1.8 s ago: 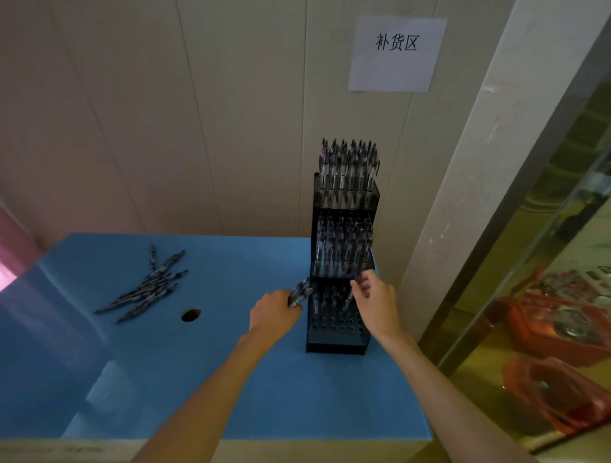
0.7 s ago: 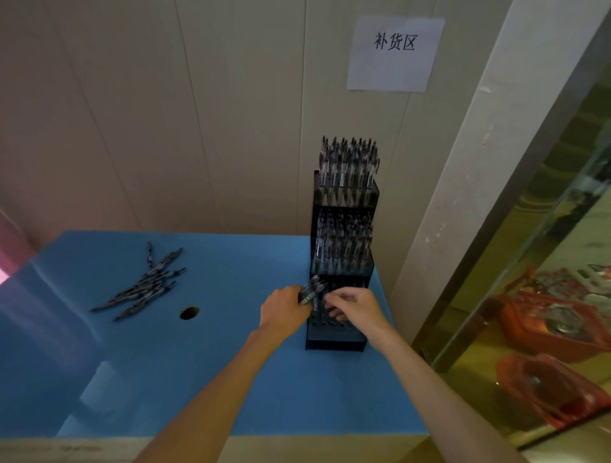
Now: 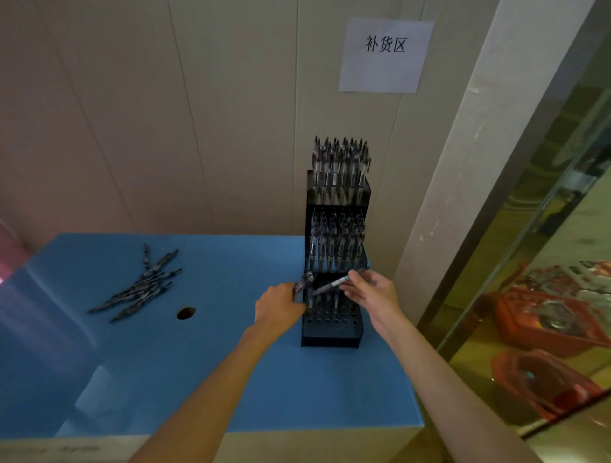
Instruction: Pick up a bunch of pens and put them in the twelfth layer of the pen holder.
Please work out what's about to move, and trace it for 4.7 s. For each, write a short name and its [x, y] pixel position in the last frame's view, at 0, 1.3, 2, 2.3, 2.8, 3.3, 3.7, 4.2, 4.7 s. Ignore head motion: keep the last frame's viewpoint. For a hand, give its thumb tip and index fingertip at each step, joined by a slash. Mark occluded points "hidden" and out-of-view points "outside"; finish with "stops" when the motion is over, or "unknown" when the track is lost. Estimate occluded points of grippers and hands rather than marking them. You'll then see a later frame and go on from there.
bunch of black gel pens: [303, 284] [304, 285] [321, 285] [319, 284] [306, 280] [299, 281] [300, 283] stops
black gel pen: [335, 284] [343, 301] hidden hidden hidden hidden hidden hidden hidden
black gel pen: hidden hidden hidden [332, 278] [363, 281] [358, 289] [356, 300] stops
left hand: [297, 304]/[291, 303] [296, 299]/[291, 302] [319, 301]/[312, 299] [315, 301]/[310, 297] [295, 294]/[291, 296] [288, 294]/[285, 296] [288, 297]/[286, 299] [287, 299]/[285, 303] [285, 301]/[283, 305]
right hand: [350, 275]/[348, 275] [337, 300]/[350, 309] [319, 289]/[319, 293] [332, 277]/[329, 279] [362, 278]/[365, 278] [355, 288]/[357, 291] [352, 297]/[355, 303] [355, 301]/[358, 308] [353, 296]/[357, 303]

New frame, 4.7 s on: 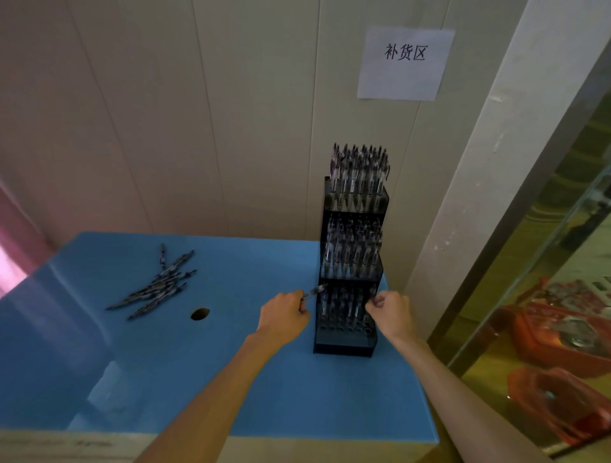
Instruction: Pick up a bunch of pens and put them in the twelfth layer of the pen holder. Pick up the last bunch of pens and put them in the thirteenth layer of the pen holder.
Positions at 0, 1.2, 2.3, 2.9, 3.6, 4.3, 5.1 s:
black gel pen: hidden [326, 296] [325, 310] hidden hidden hidden hidden
left hand: [299, 307]/[297, 310] [313, 316]/[306, 314] [293, 316]/[294, 304] [284, 316]/[283, 298] [173, 346]/[171, 320] [36, 335]/[45, 316] [127, 311]/[112, 300]
right hand: [367, 304]/[372, 312] [334, 294]/[330, 294] [323, 307]/[328, 317] [321, 316]/[321, 315] [214, 341]/[216, 318] [108, 329]/[120, 311] [156, 299]/[164, 290]

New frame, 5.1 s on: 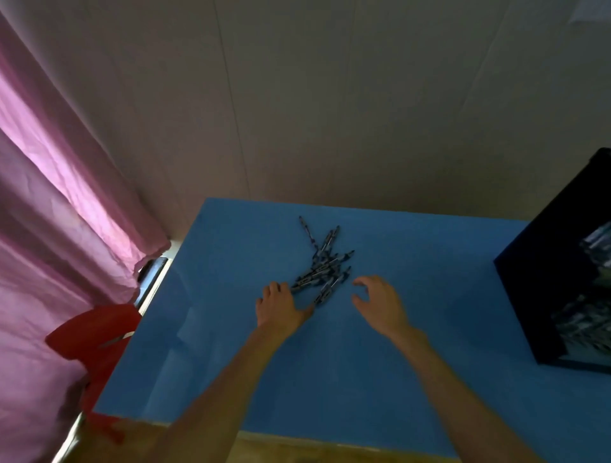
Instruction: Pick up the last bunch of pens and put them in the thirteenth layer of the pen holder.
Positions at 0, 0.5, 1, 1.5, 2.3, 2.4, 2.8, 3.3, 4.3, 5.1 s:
bunch of black gel pens: [321, 279] [322, 280] [317, 290] [341, 309] [305, 282] [303, 282] [310, 293] [319, 270] [339, 274] [343, 276]
left hand: [316, 304]/[287, 287] [320, 297]/[305, 293] [311, 304]/[307, 302] [344, 318]/[333, 302] [298, 294]/[288, 293] [298, 293]/[287, 291] [297, 297]/[296, 292] [309, 279]/[304, 278] [320, 280]/[326, 269] [327, 287]/[329, 273]
right hand: [354, 294]/[354, 283] [360, 297]/[360, 288] [361, 300]/[361, 294] [376, 303]/[374, 295] [377, 302]/[370, 295] [376, 301]/[370, 293] [373, 303]/[367, 295] [377, 301]/[372, 295] [386, 303]/[380, 297] [382, 294]/[374, 286]

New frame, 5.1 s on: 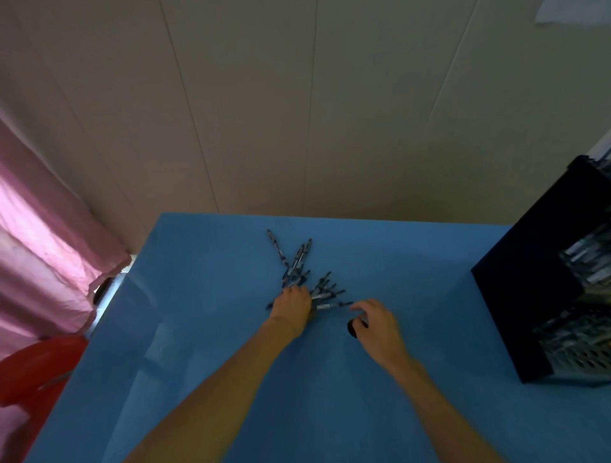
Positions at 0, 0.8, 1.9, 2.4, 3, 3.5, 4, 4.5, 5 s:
bunch of black gel pens: [317, 296] [235, 294] [223, 285] [221, 291] [270, 295] [420, 340] outside outside outside
left hand: [299, 311]/[301, 293] [256, 288]/[243, 306] [237, 279]/[235, 287] [235, 284]/[239, 292] [280, 312]/[264, 319] [427, 363]/[413, 369] outside outside outside
right hand: [360, 317]/[351, 307] [310, 303]/[304, 296] [299, 300]/[292, 293] [297, 303]/[291, 295] [347, 325]/[344, 314] [514, 393]/[505, 375] outside outside outside

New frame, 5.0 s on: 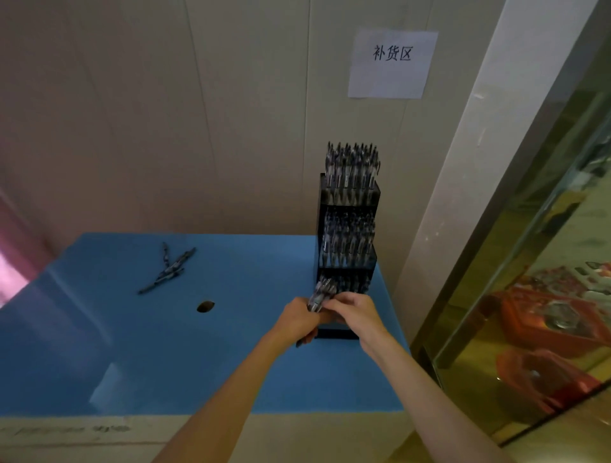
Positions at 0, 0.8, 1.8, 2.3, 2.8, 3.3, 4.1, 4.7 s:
bunch of black gel pens: [320, 299] [298, 282] [298, 277] [303, 281] [300, 282] [306, 283] [291, 280] [293, 283]
black gel pen: hidden [342, 286] [333, 295] [334, 294] [334, 298] hidden hidden hidden
black gel pen: hidden hidden hidden hidden hidden [320, 276] [350, 287] [342, 303]
left hand: [334, 313]/[321, 323] [309, 288]/[297, 297] [308, 288]/[291, 296] [312, 291]/[295, 299] [311, 292]/[292, 299] [320, 290]/[312, 301] [293, 293]/[286, 298] [294, 297]/[287, 301]
right hand: [322, 299]/[324, 303] [341, 282]/[345, 281] [331, 293]/[339, 303] [331, 291]/[342, 301] [330, 298]/[344, 309] [319, 277]/[316, 279] [347, 281]/[348, 285] [339, 296]/[344, 305]

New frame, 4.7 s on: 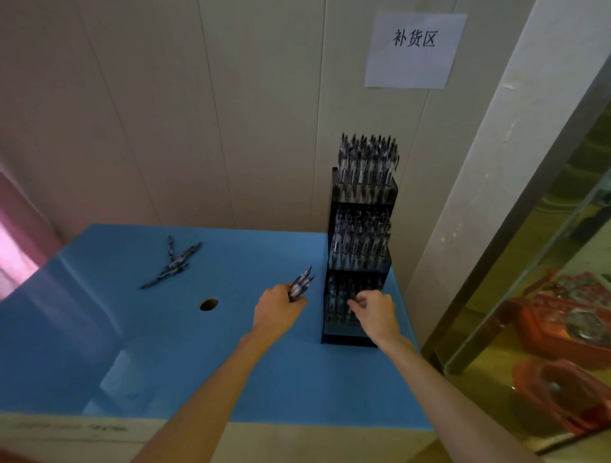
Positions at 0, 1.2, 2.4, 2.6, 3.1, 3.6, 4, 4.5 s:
bunch of black gel pens: [299, 286] [321, 276] [327, 272] [328, 274] [334, 276] [342, 279] [328, 276] [325, 269]
black gel pen: hidden [367, 269] [361, 302] [361, 302] hidden hidden hidden hidden
black gel pen: hidden hidden hidden hidden hidden [355, 276] [380, 286] [374, 295]
left hand: [300, 300]/[292, 305] [316, 291]/[312, 297] [319, 287]/[314, 290] [322, 287]/[318, 291] [329, 291]/[326, 294] [337, 292]/[333, 294] [322, 292]/[316, 294] [317, 286]/[313, 289]
right hand: [348, 301]/[354, 311] [377, 263]/[376, 263] [361, 298]/[370, 312] [362, 299]/[372, 312] [349, 291]/[348, 295] [359, 271]/[355, 275] [387, 272]/[390, 282] [371, 288]/[383, 300]

